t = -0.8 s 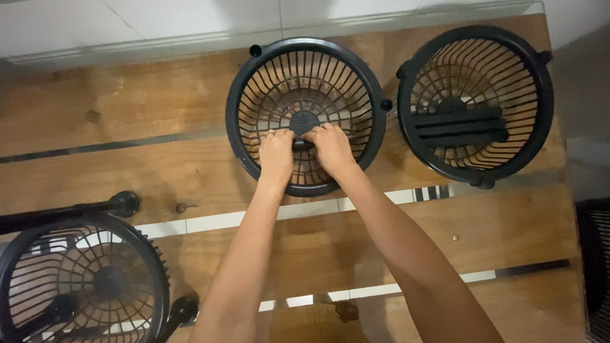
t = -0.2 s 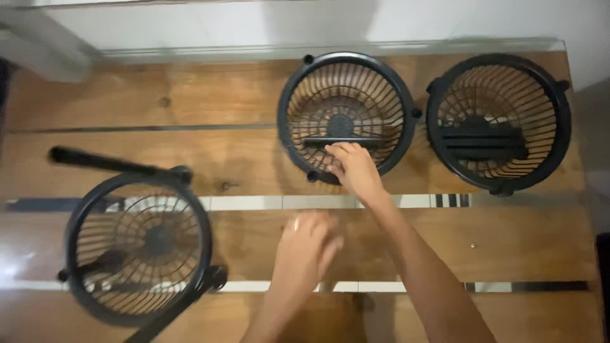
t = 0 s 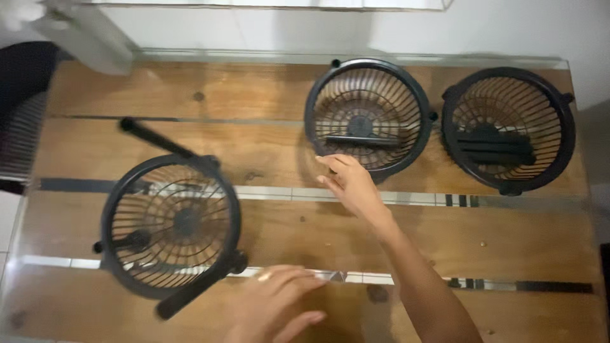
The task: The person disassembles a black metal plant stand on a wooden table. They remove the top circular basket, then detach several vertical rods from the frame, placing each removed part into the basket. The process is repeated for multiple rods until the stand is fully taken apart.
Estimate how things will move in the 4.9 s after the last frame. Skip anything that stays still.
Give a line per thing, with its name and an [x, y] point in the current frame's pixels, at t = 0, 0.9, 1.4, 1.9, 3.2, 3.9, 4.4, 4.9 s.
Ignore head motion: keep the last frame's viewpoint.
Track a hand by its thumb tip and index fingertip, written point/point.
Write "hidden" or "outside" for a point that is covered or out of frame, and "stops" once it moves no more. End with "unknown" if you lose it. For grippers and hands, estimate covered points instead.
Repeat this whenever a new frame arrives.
black basket base with feet: [173, 227] [167, 232] [135, 227] [108, 220] [154, 242] [165, 243] [168, 240] [160, 242]
black tube rod: [160, 141] [176, 143] [146, 142] [130, 209] [219, 234] [229, 236] [234, 232] [244, 229]
left hand: [318, 308]/[315, 274] [180, 149]/[176, 135] [154, 150]/[157, 131] [109, 193]/[89, 168] [173, 243]/[148, 209] [181, 246]/[160, 210] [184, 245]/[161, 207] [181, 241]/[155, 214]
right hand: [320, 180]/[319, 158] [164, 141]/[180, 124] [118, 148]/[129, 139] [117, 223]/[124, 199] [186, 275]/[169, 231] [379, 312]/[409, 274] [313, 284]/[333, 242] [244, 231]/[245, 213]

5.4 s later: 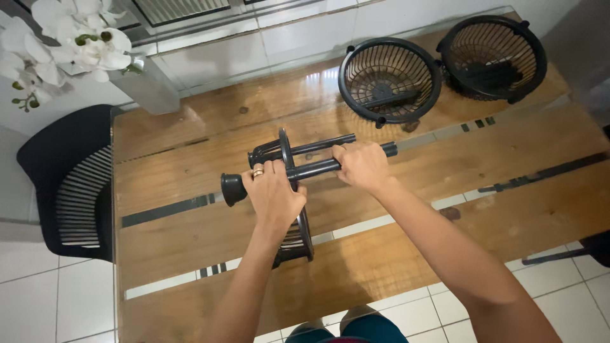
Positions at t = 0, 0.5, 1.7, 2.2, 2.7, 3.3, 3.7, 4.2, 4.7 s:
black basket base with feet: [284, 200] [281, 194] [269, 198] [279, 192] [275, 194] [261, 199] [266, 208] [272, 207] [272, 207]
black tube rod: [343, 162] [346, 167] [325, 163] [340, 161] [360, 158] [340, 177] [329, 184] [367, 157] [397, 101]
left hand: [297, 185]/[283, 173] [300, 189]/[285, 173] [282, 186]/[263, 173] [292, 186]/[273, 175] [273, 185]/[255, 177] [218, 212]/[211, 210] [223, 236]/[219, 233] [333, 187]/[321, 171] [382, 109]/[379, 101]
right hand: [340, 164]/[340, 157] [340, 170]/[342, 163] [322, 167]/[324, 162] [339, 158]/[341, 156] [357, 155]/[357, 154] [332, 180]/[340, 172] [332, 191]/[327, 177] [370, 166]/[363, 151] [396, 111]/[390, 100]

